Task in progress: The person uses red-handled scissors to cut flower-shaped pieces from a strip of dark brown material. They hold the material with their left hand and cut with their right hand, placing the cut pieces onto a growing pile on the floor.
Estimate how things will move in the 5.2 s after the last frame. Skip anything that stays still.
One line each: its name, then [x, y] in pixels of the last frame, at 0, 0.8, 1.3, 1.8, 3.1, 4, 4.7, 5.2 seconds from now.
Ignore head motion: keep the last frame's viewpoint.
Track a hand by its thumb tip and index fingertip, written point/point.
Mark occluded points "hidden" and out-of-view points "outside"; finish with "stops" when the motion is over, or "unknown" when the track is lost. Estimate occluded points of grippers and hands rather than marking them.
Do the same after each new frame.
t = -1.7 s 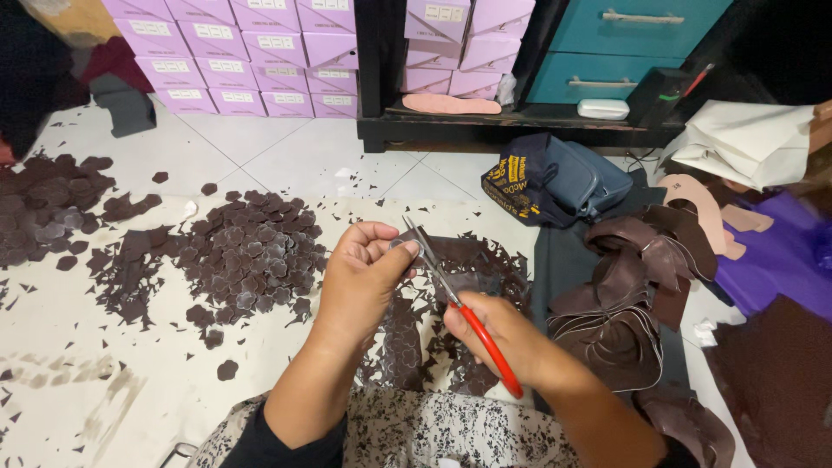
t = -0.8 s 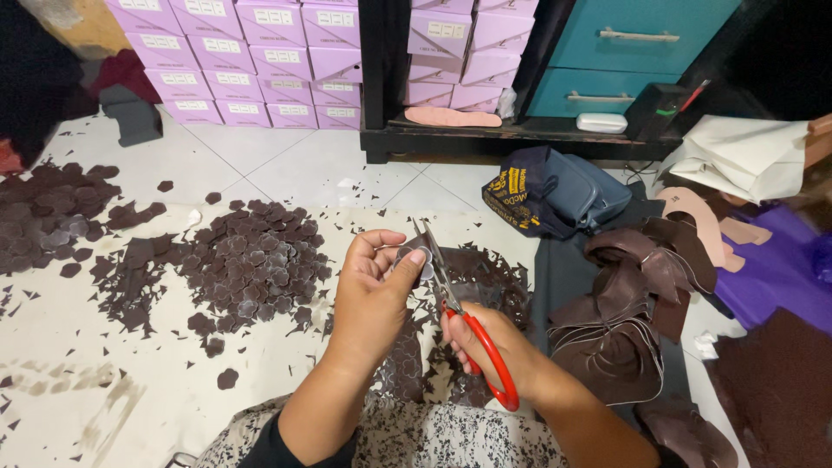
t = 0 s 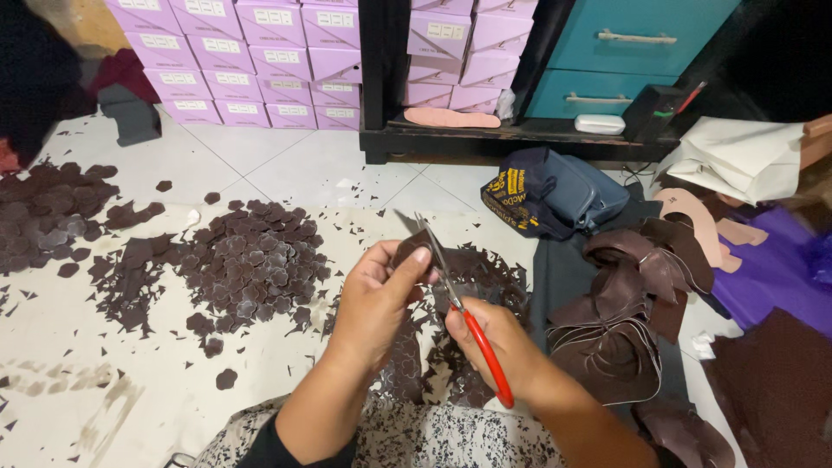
red-handled scissors: [460, 307] [457, 313] [460, 309] [461, 309] [463, 315] [462, 305] [468, 308] [538, 270]
brown flower-shaped cutout: [415, 251] [401, 255] [405, 249] [408, 252] [413, 254] [421, 254] [400, 259] hidden
left hand: [421, 254]/[418, 252] [408, 250]/[413, 261] [411, 248]/[418, 249] [416, 255]/[425, 260] [419, 259]/[430, 262] [417, 252]/[409, 255] [391, 253]/[395, 250] [473, 303]/[469, 296]
right hand: [453, 315]/[453, 334] [446, 327]/[457, 345] [445, 317]/[462, 342] [450, 321]/[459, 339] [450, 327]/[460, 342] [457, 315]/[462, 343] [462, 321]/[468, 352] [490, 279]/[502, 280]

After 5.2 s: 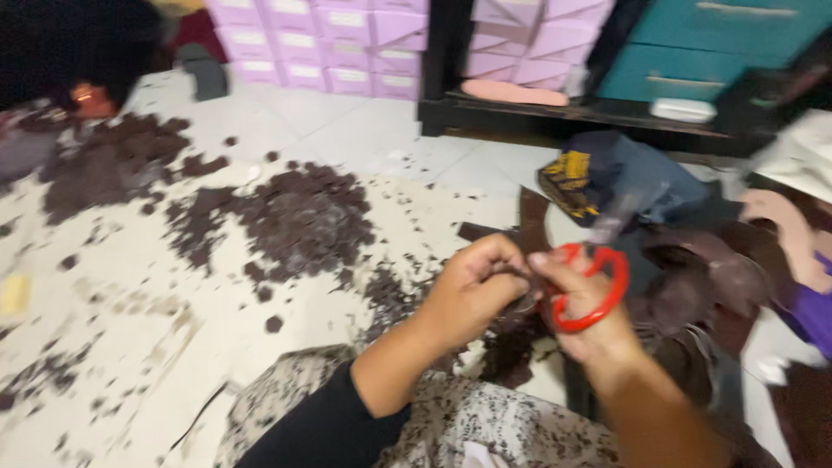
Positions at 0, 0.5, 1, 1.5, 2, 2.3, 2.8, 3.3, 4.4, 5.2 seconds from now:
red-handled scissors: [598, 257] [588, 248] [553, 234] [580, 236] [515, 264] [506, 269] [578, 242] [565, 244] [511, 267] [511, 266]
brown strip with flower outlines: [533, 241] [530, 253] [492, 234] [490, 208] [432, 177] [405, 162] [477, 209] [497, 251] [473, 232] [475, 237]
left hand: [524, 281]/[521, 274] [329, 167]/[312, 170] [473, 223]/[481, 244] [501, 241]/[498, 248] [459, 200]/[464, 198] [433, 178]/[428, 184] [506, 237]/[506, 236] [510, 259]/[503, 242] [486, 203]/[489, 211] [483, 201]/[484, 209]
right hand: [543, 261]/[556, 263] [545, 258]/[561, 263] [504, 251]/[521, 247] [522, 253]/[541, 248] [482, 290]/[503, 292] [477, 294]/[497, 299] [531, 241]/[534, 242] [526, 262]/[535, 251] [484, 291]/[490, 290] [500, 272]/[495, 290]

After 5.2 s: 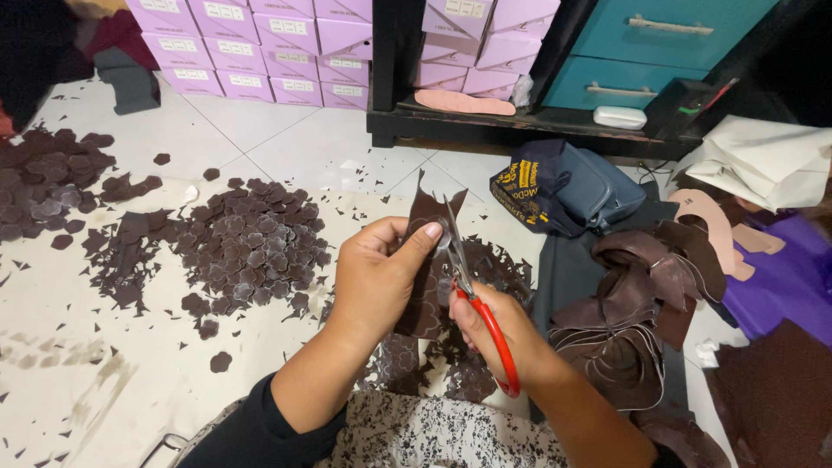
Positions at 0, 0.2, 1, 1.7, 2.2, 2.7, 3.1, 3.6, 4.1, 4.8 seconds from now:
brown strip with flower outlines: [429, 266] [431, 266] [430, 268] [432, 268] [410, 271] [409, 276] [411, 282] [401, 291] [425, 272] [393, 235]
left hand: [435, 229]/[436, 237] [434, 227]/[438, 235] [432, 225]/[439, 232] [429, 225]/[435, 235] [423, 228]/[426, 235] [424, 234]/[426, 241] [431, 240]/[434, 248] [423, 243]/[427, 248] [416, 221]/[464, 272] [429, 230]/[429, 228]
right hand: [457, 300]/[453, 317] [460, 297]/[460, 320] [467, 300]/[462, 319] [459, 299]/[462, 325] [459, 305]/[473, 330] [460, 304]/[480, 332] [463, 308]/[474, 330] [460, 304]/[477, 331] [441, 297]/[455, 295] [466, 289]/[452, 321]

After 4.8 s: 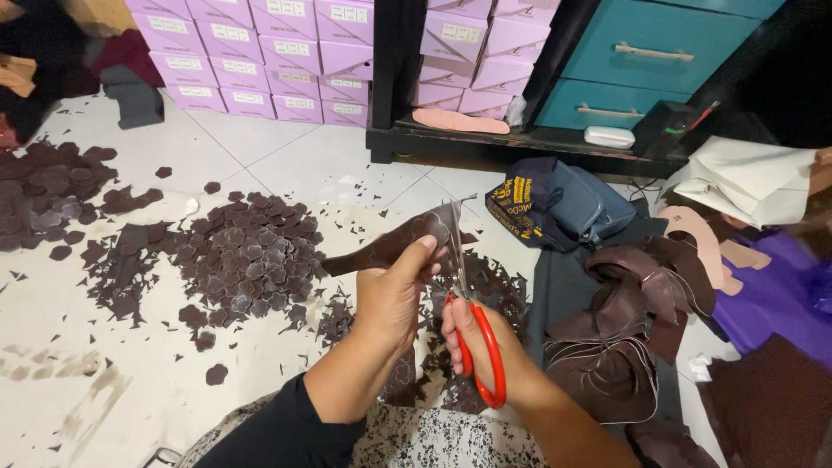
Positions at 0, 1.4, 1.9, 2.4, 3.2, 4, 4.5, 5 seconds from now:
brown strip with flower outlines: [393, 247] [383, 246] [378, 233] [376, 229] [384, 230] [378, 232] [369, 209] [396, 195]
left hand: [427, 243]/[427, 241] [427, 245]/[435, 249] [421, 242]/[425, 243] [423, 245]/[428, 242] [430, 245]/[431, 248] [415, 238]/[412, 240] [407, 230]/[402, 226] [418, 240]/[416, 223]
right hand: [462, 300]/[448, 332] [462, 301]/[458, 334] [460, 304]/[464, 335] [459, 309]/[459, 335] [461, 305]/[456, 329] [458, 301]/[458, 335] [453, 303]/[463, 341] [445, 318]/[450, 337]

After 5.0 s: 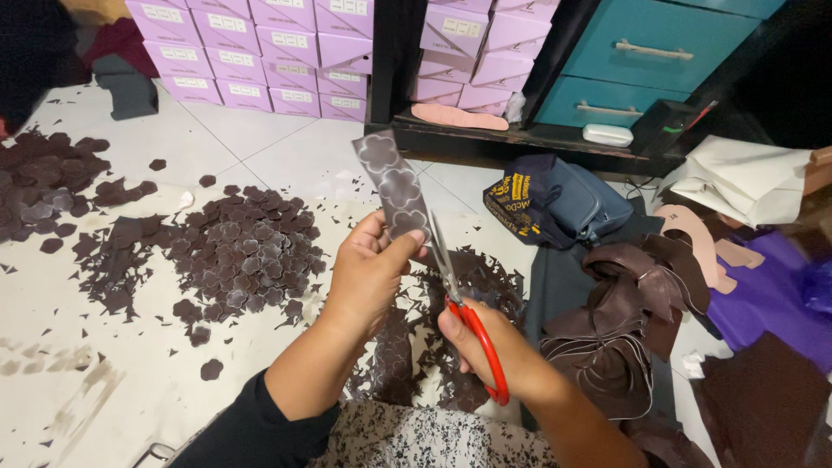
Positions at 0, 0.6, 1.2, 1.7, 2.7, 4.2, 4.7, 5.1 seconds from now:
brown strip with flower outlines: [397, 190] [411, 200] [414, 199] [414, 197] [405, 199] [415, 199] [419, 199] [443, 200]
left hand: [418, 235]/[416, 218] [421, 242]/[421, 223] [422, 244]/[423, 224] [416, 244]/[419, 219] [426, 243]/[413, 238] [424, 238]/[412, 240] [424, 235]/[418, 237] [434, 243]/[434, 247]
right hand: [445, 314]/[449, 334] [453, 310]/[466, 339] [454, 310]/[459, 339] [450, 311]/[469, 340] [462, 305]/[459, 337] [458, 308]/[469, 338] [451, 305]/[465, 335] [456, 302]/[456, 328]

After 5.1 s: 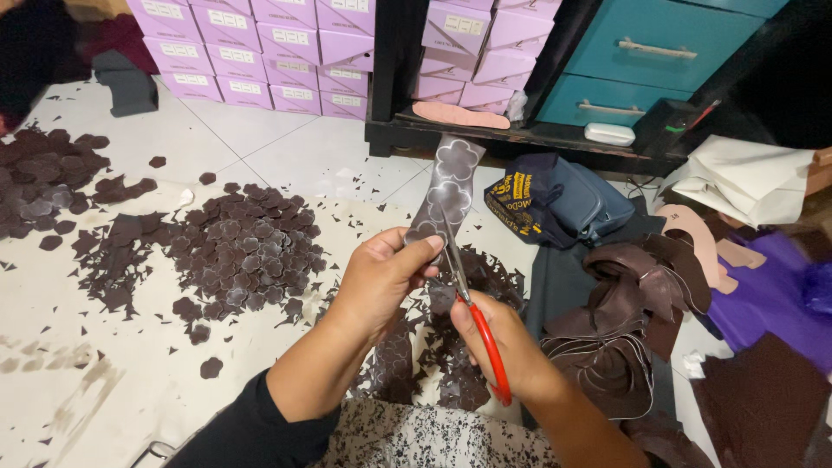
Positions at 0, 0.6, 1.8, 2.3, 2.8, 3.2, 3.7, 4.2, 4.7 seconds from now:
red-handled scissors: [468, 300] [468, 302] [466, 304] [467, 302] [468, 298] [469, 299] [463, 301] [451, 300] [452, 300]
brown strip with flower outlines: [446, 199] [450, 205] [467, 241] [469, 231] [468, 209] [469, 209] [462, 219] [470, 232] [473, 249]
left hand: [436, 242]/[436, 247] [422, 242]/[423, 250] [418, 246]/[416, 262] [426, 245]/[421, 245] [431, 240]/[421, 246] [427, 238]/[415, 242] [421, 233]/[418, 237] [410, 234]/[415, 242] [416, 237]/[417, 247]
right hand: [458, 302]/[458, 327] [455, 310]/[468, 334] [459, 312]/[468, 341] [461, 310]/[461, 336] [460, 303]/[457, 330] [462, 300]/[466, 335] [454, 308]/[461, 336] [448, 307]/[450, 337] [443, 308]/[451, 333]

